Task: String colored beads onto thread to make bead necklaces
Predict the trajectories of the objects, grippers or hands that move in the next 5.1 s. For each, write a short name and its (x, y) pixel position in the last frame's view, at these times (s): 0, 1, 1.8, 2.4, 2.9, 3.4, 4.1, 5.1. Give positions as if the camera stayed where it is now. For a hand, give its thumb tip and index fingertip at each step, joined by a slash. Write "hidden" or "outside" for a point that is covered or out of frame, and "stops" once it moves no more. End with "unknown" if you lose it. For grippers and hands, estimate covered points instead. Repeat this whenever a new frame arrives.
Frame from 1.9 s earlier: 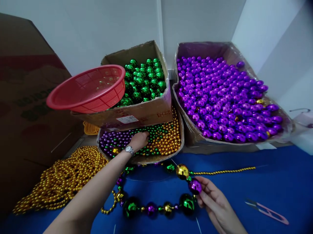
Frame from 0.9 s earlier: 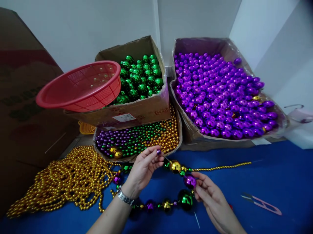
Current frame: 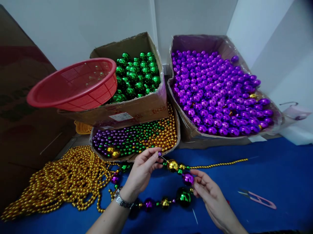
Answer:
multicolored bead necklace: (149, 204) (149, 207) (149, 205) (132, 199) (133, 199) (133, 203) (147, 196) (136, 195)
long beading needle: (165, 160) (196, 171) (238, 156) (249, 159) (268, 157) (275, 155) (286, 159) (207, 163)
small purple bead: (160, 154) hidden hidden (211, 183) stops
left hand: (159, 154)/(161, 150) (193, 172)/(196, 174) (187, 200)/(192, 185) (174, 186)/(181, 179) (175, 186)/(181, 179) (173, 190)/(177, 176) (140, 200)/(151, 192) (122, 150)/(121, 147)
right hand: (195, 180)/(191, 172) (204, 181)/(198, 170) (230, 166)/(223, 167) (244, 166)/(236, 163) (255, 166)/(246, 163) (259, 164)/(252, 161) (269, 166)/(263, 163) (215, 185)/(209, 177)

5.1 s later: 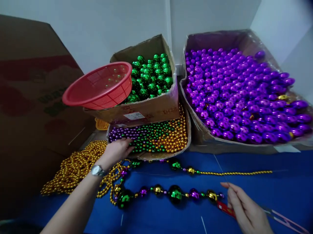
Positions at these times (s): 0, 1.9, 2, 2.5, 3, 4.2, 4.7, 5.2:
long beading needle: (221, 169) hidden (211, 166) (220, 169) (197, 179) (198, 184) (199, 186) (197, 171)
large green bead: hidden hidden hidden (161, 84) (174, 159) (184, 172) (189, 176) (199, 176)
left hand: (134, 147)/(133, 143) (156, 100)/(157, 99) (156, 104)/(157, 105) (169, 95)/(168, 75) (171, 153)/(173, 151) (187, 171)/(188, 158) (193, 178)/(192, 164) (174, 142)/(176, 141)

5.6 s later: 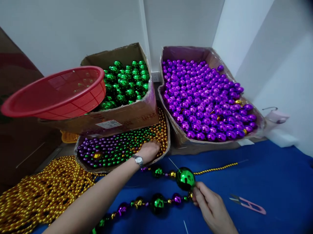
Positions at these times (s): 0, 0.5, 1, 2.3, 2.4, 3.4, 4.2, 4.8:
multicolored bead necklace: (123, 209) (123, 209) (123, 209) (126, 205) (126, 204) (120, 203) (117, 210) (116, 209)
long beading needle: (175, 165) (173, 165) (172, 167) (195, 173) (193, 174) (234, 157) (230, 159) hidden
large green bead: (185, 179) (184, 177) (182, 178) (196, 184) (197, 186) (184, 199) stops
small gold bead: hidden (158, 146) (162, 157) hidden hidden (192, 196) stops
left hand: (155, 150)/(158, 150) (157, 146)/(160, 143) (161, 155)/(163, 153) (192, 172)/(194, 172) (191, 170)/(193, 170) (164, 195)/(168, 193) (189, 213)/(186, 189) (103, 157)/(103, 153)
right hand: (195, 191)/(192, 197) (194, 192)/(192, 199) (194, 191)/(190, 195) (203, 181)/(195, 174) (199, 181)/(191, 176) (226, 174)/(220, 170) (220, 181)/(218, 175) unknown

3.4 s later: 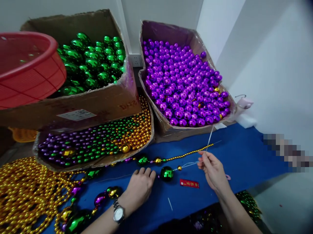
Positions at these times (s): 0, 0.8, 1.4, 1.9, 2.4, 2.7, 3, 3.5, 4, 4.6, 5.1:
multicolored bead necklace: (100, 200) (96, 208) stops
long beading needle: (209, 140) (206, 142) hidden hidden (166, 161) (175, 152) (175, 152) (169, 159) (174, 153) (170, 155) (166, 156)
left hand: (148, 182)/(152, 179) (170, 193)/(168, 173) (71, 155)/(72, 150) (91, 134)/(94, 126) (85, 142)/(91, 141) (87, 140)/(94, 138) (89, 139)/(93, 138) (101, 142)/(105, 141) (108, 142)/(113, 141) (114, 141)/(119, 140) (143, 121)/(148, 117)
right hand: (202, 155)/(198, 153) (197, 161)/(196, 157) unknown

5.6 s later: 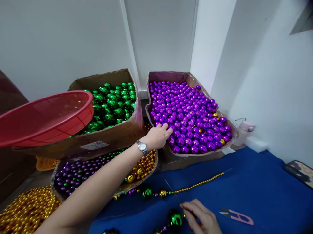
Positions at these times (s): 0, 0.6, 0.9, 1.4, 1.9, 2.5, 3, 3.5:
long beading needle: (172, 191) (169, 188) (169, 189) (170, 194) (163, 188) (161, 190) (165, 191) (175, 189)
medium purple bead: hidden (157, 163) (157, 167) (163, 178) (180, 199) (175, 203) (176, 203) (180, 196)
small green bead: hidden hidden hidden hidden hidden hidden (156, 176) (171, 181)
left hand: (165, 138)/(170, 135) (155, 160)/(158, 156) (155, 163)/(158, 160) (168, 181)/(165, 172) (133, 164)/(136, 163) (139, 164)/(142, 160) (155, 174)/(156, 172) (172, 182)/(171, 176)
right hand: (187, 211)/(180, 211) (185, 213)/(178, 208) (186, 214)/(179, 210) (186, 212)/(179, 206) (188, 215)/(183, 211) (184, 218)/(178, 214) (186, 218)/(178, 212) (190, 208)/(185, 205)

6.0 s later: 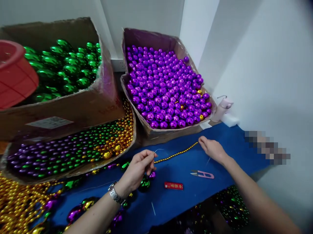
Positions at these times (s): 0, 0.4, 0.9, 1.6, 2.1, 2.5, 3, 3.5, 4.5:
multicolored bead necklace: (76, 215) (73, 216) (69, 219) (70, 218) (70, 215) (69, 215) (72, 215) (71, 215) (68, 222)
left hand: (156, 154)/(157, 158) (169, 157)/(167, 163) (169, 171)/(165, 178) (163, 163)/(161, 171) (160, 167)/(162, 167) (155, 174)/(169, 169) (160, 166)/(162, 164) (157, 171)/(166, 167) (136, 161)/(136, 168)
right hand: (200, 144)/(200, 142) (174, 162)/(163, 157) (162, 147)/(158, 145) (168, 162)/(165, 156) (169, 181)/(167, 187) (160, 167)/(154, 173) (163, 187)/(161, 188) (157, 172)/(154, 179) (171, 166)/(170, 173)

